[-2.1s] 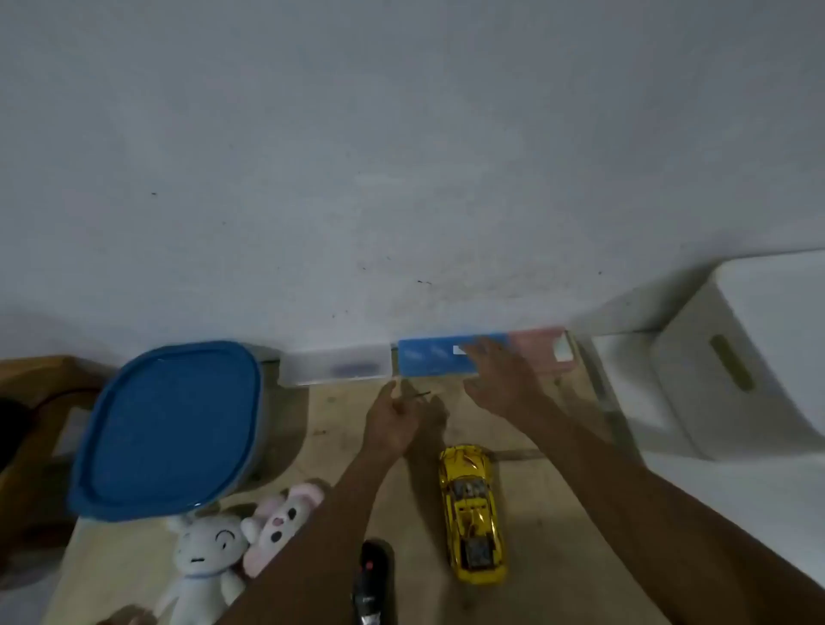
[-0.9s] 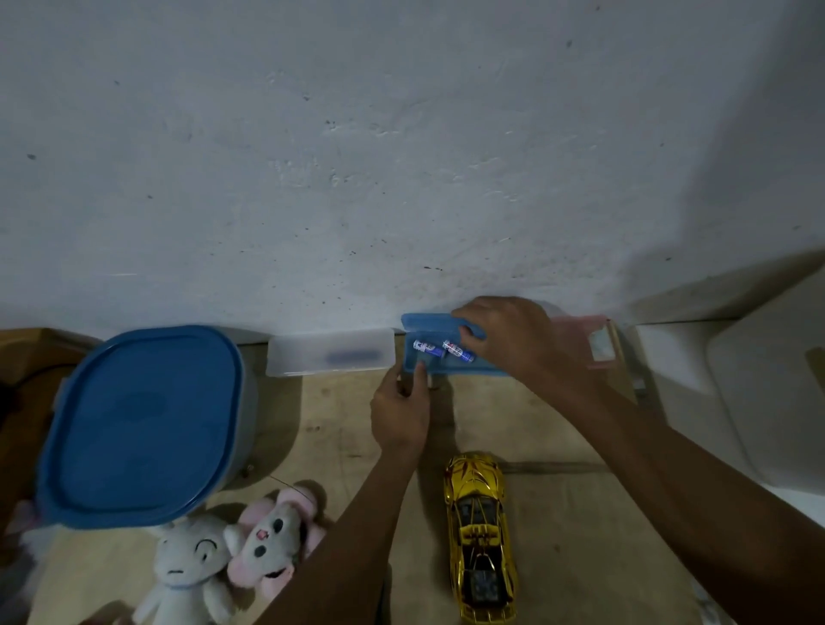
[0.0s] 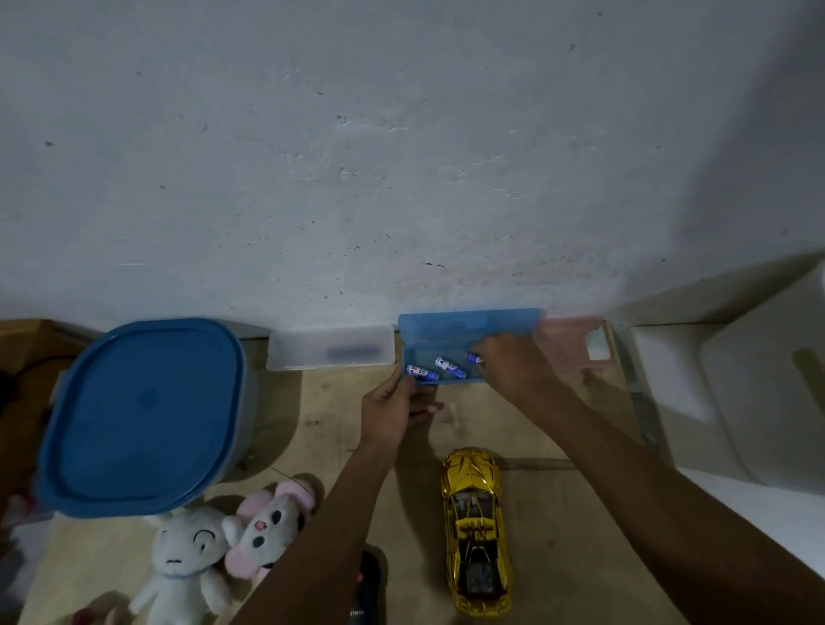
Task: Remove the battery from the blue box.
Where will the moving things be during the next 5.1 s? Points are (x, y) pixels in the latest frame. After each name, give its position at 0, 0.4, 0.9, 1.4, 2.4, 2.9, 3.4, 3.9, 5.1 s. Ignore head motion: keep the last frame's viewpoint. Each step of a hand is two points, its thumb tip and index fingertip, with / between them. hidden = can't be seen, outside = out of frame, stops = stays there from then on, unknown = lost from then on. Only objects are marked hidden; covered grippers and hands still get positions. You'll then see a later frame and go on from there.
bunch of blue batteries: (446, 369) (419, 368) (409, 360) (412, 358) (483, 383) (488, 375) stops
left hand: (414, 377)/(415, 365) (405, 376)/(419, 368) (397, 374)/(424, 381) (398, 370)/(426, 382) (410, 367)/(417, 368) (408, 366)/(413, 362) (406, 367)/(411, 363) (406, 368)/(410, 363) (417, 360)/(411, 358)
right hand: (484, 360)/(477, 356) (432, 363)/(433, 358) (418, 365)/(420, 356) (410, 352)/(420, 364) (483, 402)/(486, 375) (504, 392)/(504, 380) (530, 405)/(551, 383) (506, 410)/(499, 392) (481, 396)/(489, 332)

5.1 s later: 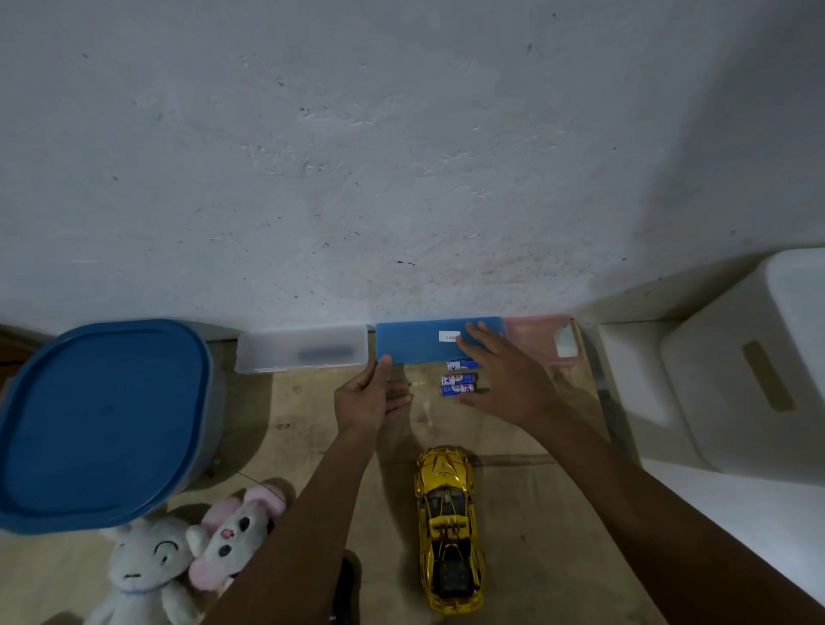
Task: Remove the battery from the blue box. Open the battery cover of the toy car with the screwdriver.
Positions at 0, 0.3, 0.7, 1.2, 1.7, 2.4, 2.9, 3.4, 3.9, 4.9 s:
gold toy car: (449, 530) (449, 530) (449, 530) (449, 530) (449, 530) (449, 530) (449, 530) (449, 530) (451, 517) (401, 532)
black-handled screwdriver: hidden hidden hidden hidden hidden (318, 369) (319, 368) (454, 404) (502, 441) (514, 459)
left hand: (391, 359)/(385, 358) (390, 360)/(382, 359) (321, 368)/(287, 358) (287, 370)/(254, 365) (294, 371)/(284, 372) (274, 376)/(280, 381) (273, 374)/(281, 380) (296, 387)/(270, 388) (490, 519)/(428, 454) (393, 494)/(431, 482)
right hand: (453, 394)/(461, 331) (451, 389)/(461, 331) (378, 363)/(371, 344) (315, 363)/(315, 344) (311, 365)/(311, 350) (331, 342)/(328, 342) (326, 366)/(326, 361) (451, 419)/(453, 408) (490, 453)/(500, 437) (510, 454)/(501, 459)

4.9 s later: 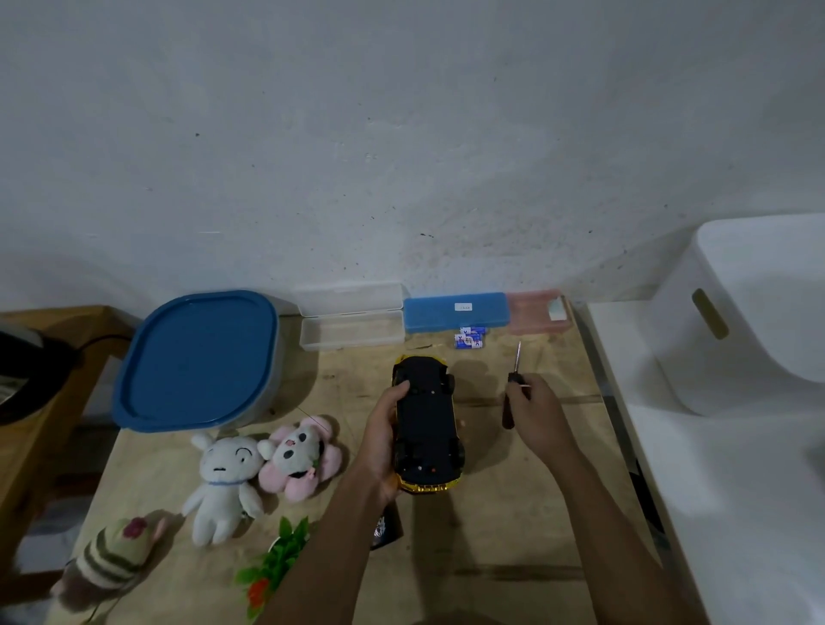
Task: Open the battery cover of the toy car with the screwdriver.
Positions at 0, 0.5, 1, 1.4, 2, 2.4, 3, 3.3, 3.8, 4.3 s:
gold toy car: (425, 423) (425, 420) (430, 418) (440, 416) (414, 386) (415, 387) (417, 390) (410, 387) stops
black-handled screwdriver: (513, 384) (436, 387) (442, 371) (445, 364) (464, 370) (463, 372) (468, 367) (462, 363) (462, 357) (462, 352)
black battery cover: (425, 420) hidden hidden hidden (416, 388) (417, 389) (423, 393) (417, 390) stops
left hand: (420, 387)/(448, 397) (406, 390)/(439, 405) (420, 388)/(447, 394) (422, 392)/(434, 391) (399, 370)/(413, 351) (400, 369)/(411, 350) (415, 377)/(425, 349) (405, 374)/(416, 347) (401, 371)/(411, 342) (402, 370)/(408, 337)
right hand: (511, 382)/(504, 387) (420, 393)/(416, 374) (422, 391)/(420, 382) (430, 384)/(426, 384) (460, 371)/(440, 363) (458, 375)/(437, 367) (464, 370)/(458, 367) (462, 352)/(443, 355) (460, 342)/(494, 370) (460, 348)/(468, 352)

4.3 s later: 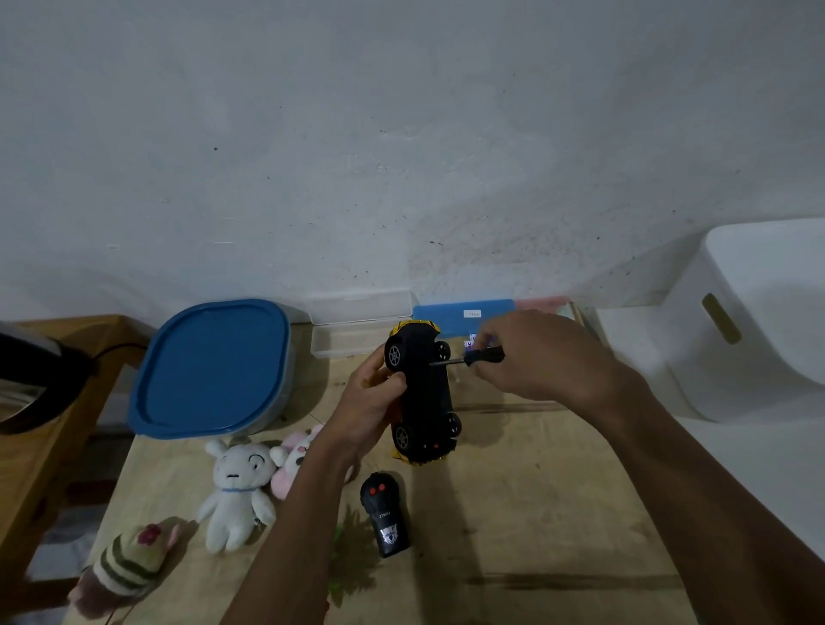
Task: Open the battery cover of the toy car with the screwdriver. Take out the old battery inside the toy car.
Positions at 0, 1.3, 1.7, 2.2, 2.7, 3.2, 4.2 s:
gold toy car: (420, 392) (424, 396) (426, 397) (426, 397) (432, 411) (415, 415) (415, 422)
black-handled screwdriver: (474, 357) (475, 366) (476, 367) (479, 369) (477, 378) (542, 395) (559, 400)
black battery cover: (428, 392) (430, 397) (433, 398) (431, 397) (436, 405) (510, 414) (531, 422)
left hand: (415, 376)/(420, 343) (416, 380)/(422, 350) (420, 383)/(425, 352) (420, 383)/(427, 355) (423, 390)/(442, 375) (400, 395)/(420, 392) (399, 403)/(417, 400)
right hand: (472, 353)/(480, 357) (469, 364)/(468, 354) (466, 363)/(464, 354) (475, 367)/(472, 360) (438, 399)/(446, 384) (513, 407)/(523, 422) (547, 407)/(546, 407)

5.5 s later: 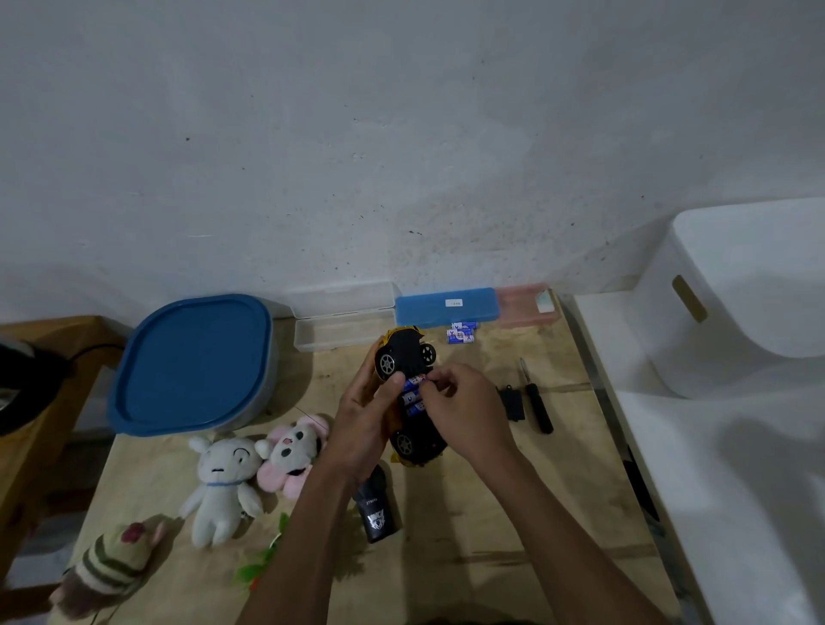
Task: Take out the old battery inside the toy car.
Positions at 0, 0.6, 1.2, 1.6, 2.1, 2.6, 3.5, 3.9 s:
gold toy car: (410, 394) (405, 393) (405, 392) (408, 396) (413, 397) (409, 396) (397, 382) (400, 383)
blue AA battery: (412, 383) (410, 376) (463, 379) (435, 393) (444, 392) (445, 388) (448, 406) (451, 399)
blue AA battery: (411, 397) (408, 393) (404, 391) (412, 395) (416, 395) (442, 389) (448, 408) (451, 401)
blue AA battery: (415, 408) (412, 406) (407, 404) (408, 405) (409, 405) (410, 406) (406, 395) (410, 395)
left hand: (409, 376)/(402, 339) (399, 366)/(395, 341) (383, 362)/(393, 338) (399, 372)/(393, 337) (408, 376)/(401, 334) (390, 365)/(398, 340) (393, 358)/(370, 323) (397, 359)/(373, 321)
right hand: (424, 376)/(426, 373) (419, 371)/(427, 373) (456, 352)/(435, 354) (398, 402)/(402, 392) (409, 398)/(413, 395) (448, 354)/(436, 380) (413, 399)/(415, 387) (421, 395)/(420, 402)

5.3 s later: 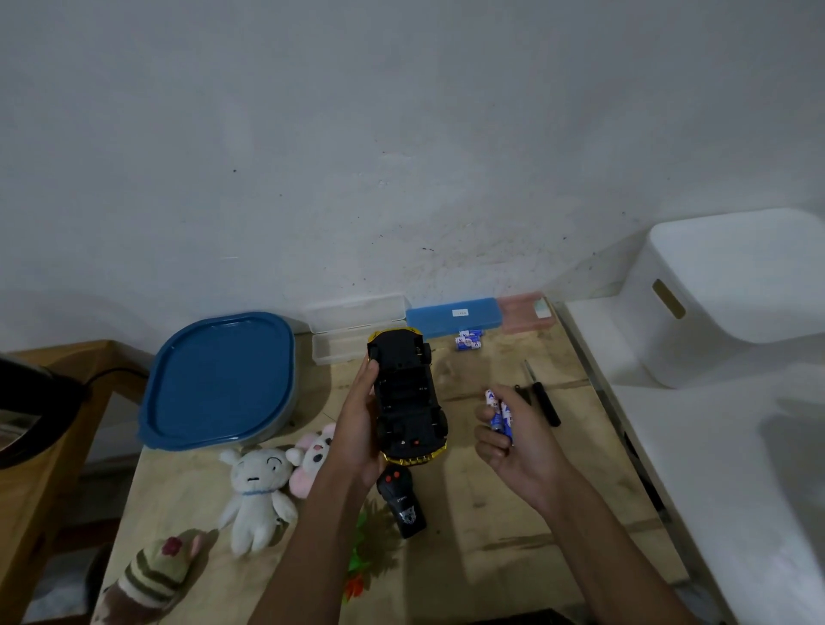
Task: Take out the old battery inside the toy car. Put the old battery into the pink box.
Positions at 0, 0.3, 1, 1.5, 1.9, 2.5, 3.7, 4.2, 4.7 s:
gold toy car: (406, 396) (429, 419) (464, 424) stops
blue AA battery: (495, 410) (522, 452) (579, 400) (555, 331) hidden hidden (516, 316) (526, 300) (526, 300)
blue AA battery: (498, 421) (524, 456) hidden hidden hidden hidden (516, 317) (526, 304) (526, 304)
blue AA battery: (505, 420) (525, 460) hidden hidden hidden hidden (516, 319) (521, 326) (521, 326)
left hand: (383, 363)/(408, 360) (413, 384)/(417, 385) (451, 398)/(464, 397) (445, 384)/(432, 373) (517, 335)/(508, 329) (508, 329)/(515, 332) (503, 331)/(511, 342) (497, 333)/(510, 340) (508, 326)/(508, 339)
right hand: (483, 387)/(483, 399) (511, 412)/(501, 421) (549, 385)/(541, 386) (534, 334)/(538, 317) (526, 320)/(528, 311) (523, 324)/(522, 314) (509, 322)/(502, 309) (533, 314)/(528, 308) (528, 326)/(526, 306)

